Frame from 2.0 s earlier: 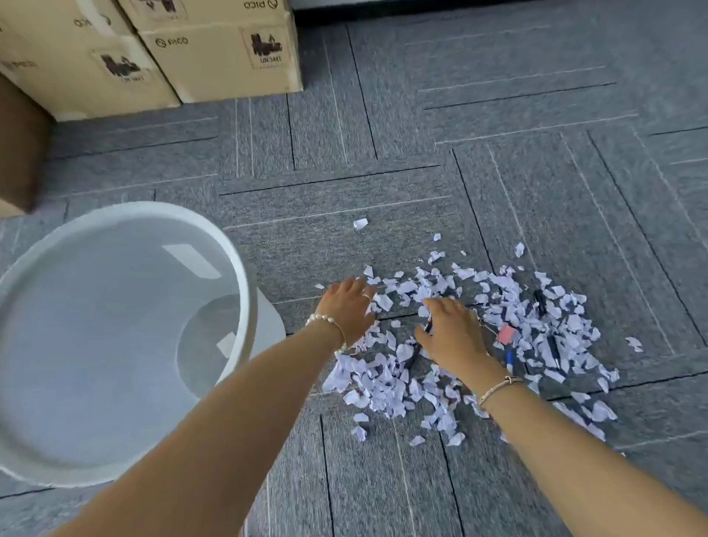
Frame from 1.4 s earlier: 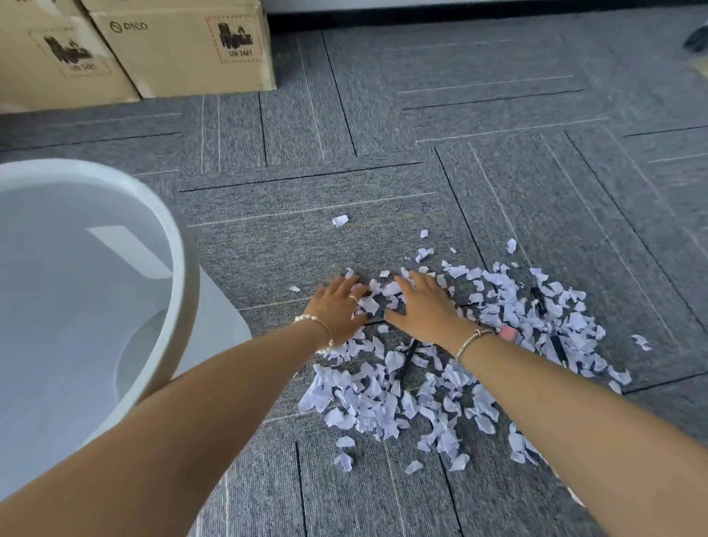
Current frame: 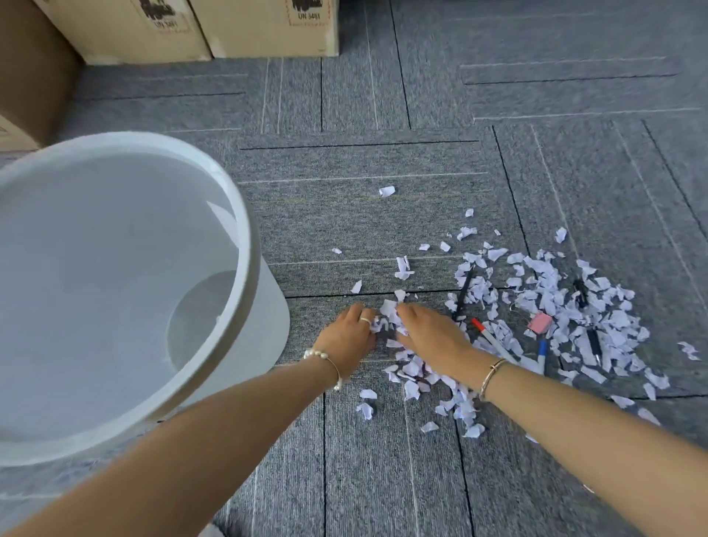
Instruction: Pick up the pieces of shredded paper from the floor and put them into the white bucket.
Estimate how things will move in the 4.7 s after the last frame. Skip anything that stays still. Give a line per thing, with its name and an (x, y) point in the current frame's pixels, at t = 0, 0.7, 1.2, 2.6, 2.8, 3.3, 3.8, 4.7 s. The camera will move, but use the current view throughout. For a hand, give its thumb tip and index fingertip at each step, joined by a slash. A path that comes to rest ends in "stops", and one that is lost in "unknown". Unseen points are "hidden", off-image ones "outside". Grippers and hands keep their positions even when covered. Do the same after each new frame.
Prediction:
handful of white paper scraps: (387, 321) (403, 237) (215, 225) (195, 336) (195, 336) (195, 336) hidden hidden
thin black pen: (464, 292) (464, 292) (464, 292) (464, 292) (464, 292) (464, 292) (464, 292) (504, 316)
left hand: (377, 329)/(376, 309) (396, 272)/(372, 275) (130, 275)/(119, 291) (69, 289)/(85, 260) (80, 266)/(78, 238) (265, 89)/(251, 112) (485, 234)/(476, 211) (430, 311)/(432, 278)
right hand: (393, 332)/(396, 307) (430, 232)/(458, 222) (213, 245)/(245, 237) (145, 278)/(138, 246) (126, 236)/(124, 206) (348, 122)/(340, 121) (529, 280)/(519, 278) (496, 315)/(498, 316)

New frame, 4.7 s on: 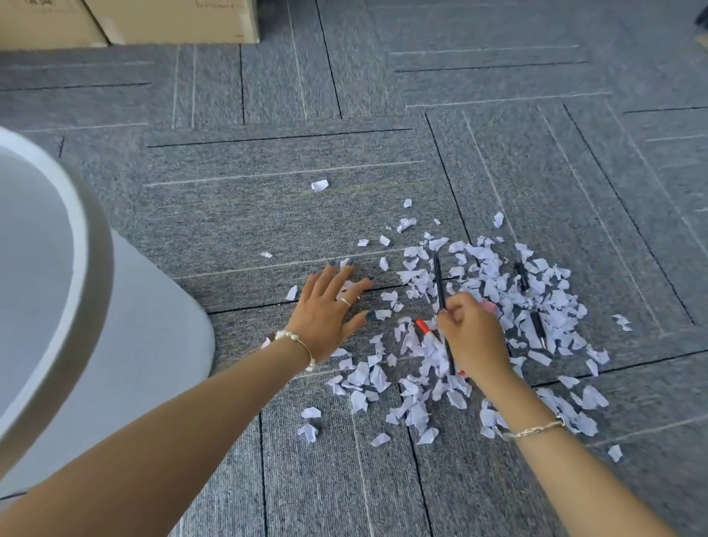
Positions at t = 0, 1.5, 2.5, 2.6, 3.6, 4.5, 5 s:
handful of white paper scraps: (387, 382) (387, 382) (388, 368) (383, 366) (407, 366) (293, 306) (286, 307)
thin black pen: (442, 310) (508, 339) stops
left hand: (370, 312)/(371, 275) (368, 257)/(361, 223) (366, 407)/(351, 352) (372, 397)/(358, 345) (414, 384)/(414, 368) (296, 324)/(293, 315) (291, 320)/(288, 317)
right hand: (439, 309)/(442, 309) (403, 286)/(419, 242) (410, 381)/(435, 339) (398, 382)/(418, 336) (442, 380)/(449, 343) (371, 379)/(362, 349) (310, 363)/(320, 316)

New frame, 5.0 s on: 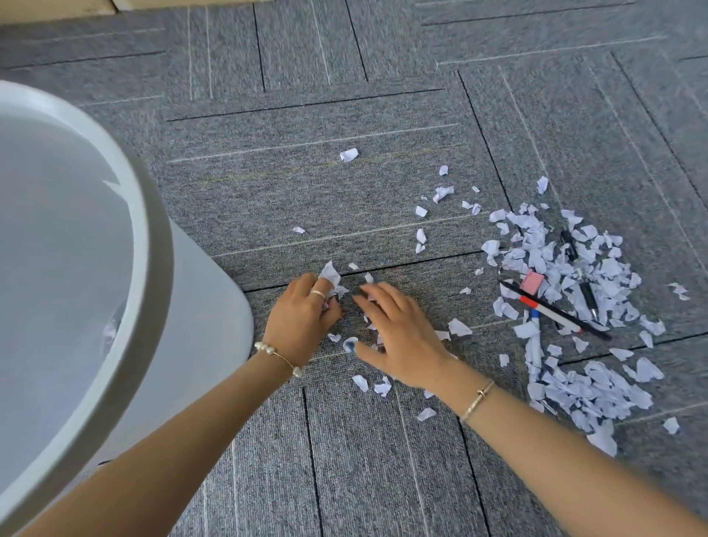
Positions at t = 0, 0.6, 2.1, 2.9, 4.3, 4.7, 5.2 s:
handful of white paper scraps: (332, 282) (335, 281) (360, 311) (413, 247) (53, 265) (132, 341) (132, 341)
left hand: (331, 296)/(326, 293) (334, 294)/(330, 290) (356, 310)/(351, 306) (442, 243)/(422, 238) outside outside outside
right hand: (352, 340)/(358, 292) (339, 315)/(342, 264) (398, 336)/(407, 336) (469, 230)/(496, 260) outside/(7, 259) outside (59, 262)/(13, 267)

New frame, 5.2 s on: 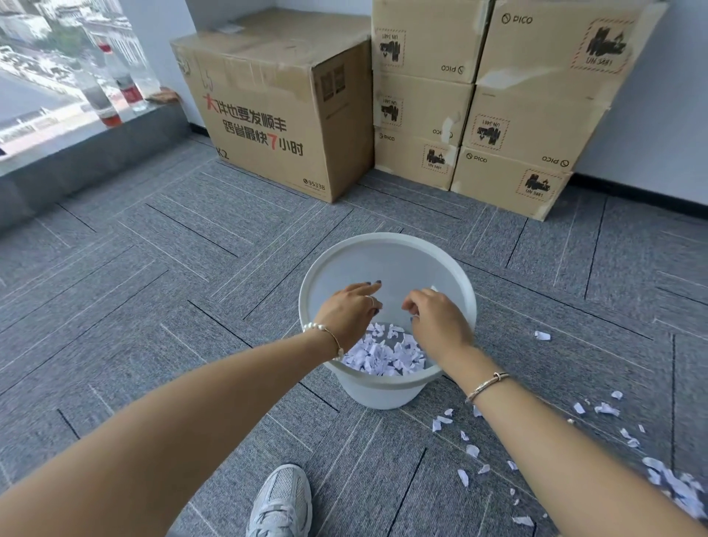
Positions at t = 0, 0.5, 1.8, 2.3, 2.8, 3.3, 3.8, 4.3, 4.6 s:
left hand: (377, 303)/(383, 297) (392, 300)/(391, 277) (505, 411)/(514, 409) (482, 404)/(476, 374) (476, 412)/(467, 377) (512, 395)/(509, 366) (512, 416)/(503, 389) (498, 457)/(501, 424) (487, 464)/(484, 420)
right hand: (419, 313)/(405, 305) (402, 295)/(403, 298) (535, 458)/(538, 439) (530, 374)/(542, 354) (512, 360)/(530, 344) (553, 417)/(567, 391) (519, 468)/(525, 441) (542, 485)/(547, 460) (518, 491)/(511, 453)

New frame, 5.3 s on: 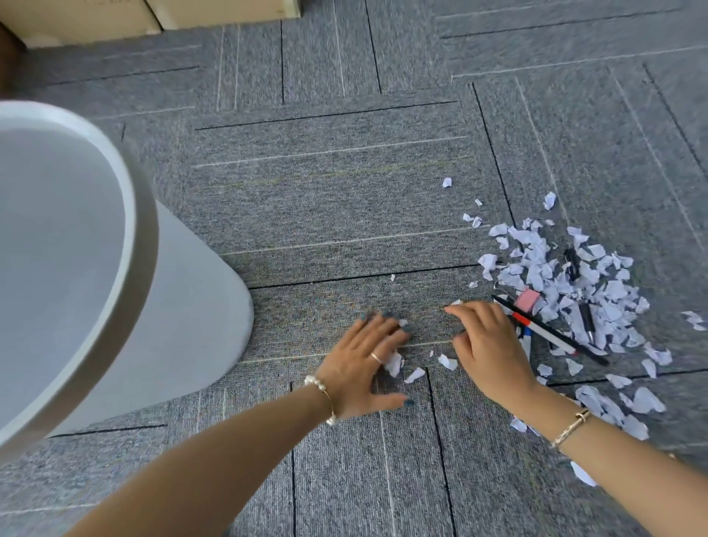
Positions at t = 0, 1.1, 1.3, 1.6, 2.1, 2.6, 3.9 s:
handful of white paper scraps: (394, 360) (391, 289) (381, 286) (345, 328) (353, 334) (353, 328) (386, 215)
left hand: (414, 392)/(406, 323) (419, 285)/(403, 287) (396, 282)/(383, 291) (354, 311)/(340, 321) (362, 338)/(345, 331) (357, 325)/(345, 332) (376, 225)/(349, 260)
right hand: (460, 334)/(454, 309) (463, 349)/(459, 330) (449, 359)/(449, 337) (453, 372)/(452, 362) (411, 365)/(408, 349) (412, 348)/(414, 342) (410, 186)/(400, 184)

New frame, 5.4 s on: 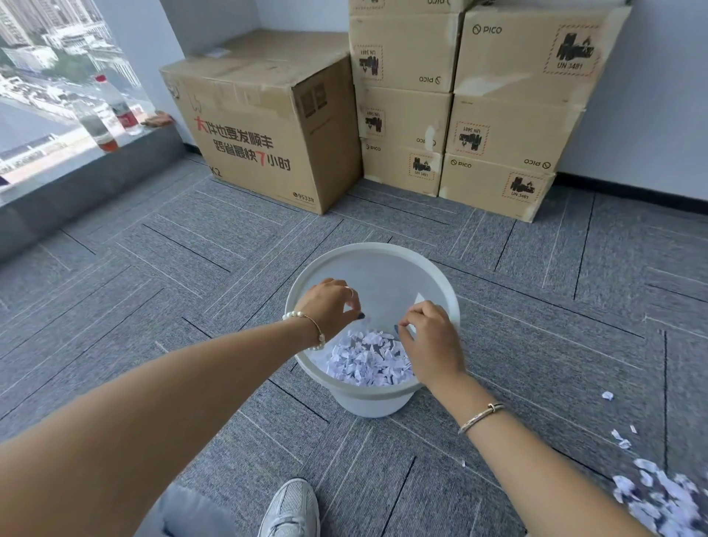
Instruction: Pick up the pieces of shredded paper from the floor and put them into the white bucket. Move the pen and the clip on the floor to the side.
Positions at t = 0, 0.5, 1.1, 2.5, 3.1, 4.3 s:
left hand: (367, 309)/(360, 308) (403, 286)/(396, 291) (634, 456)/(623, 450) (603, 531)/(617, 500) (604, 535)/(618, 500) outside/(613, 499)
right hand: (400, 322)/(403, 321) (423, 307)/(416, 303) (677, 509)/(660, 497) outside outside outside

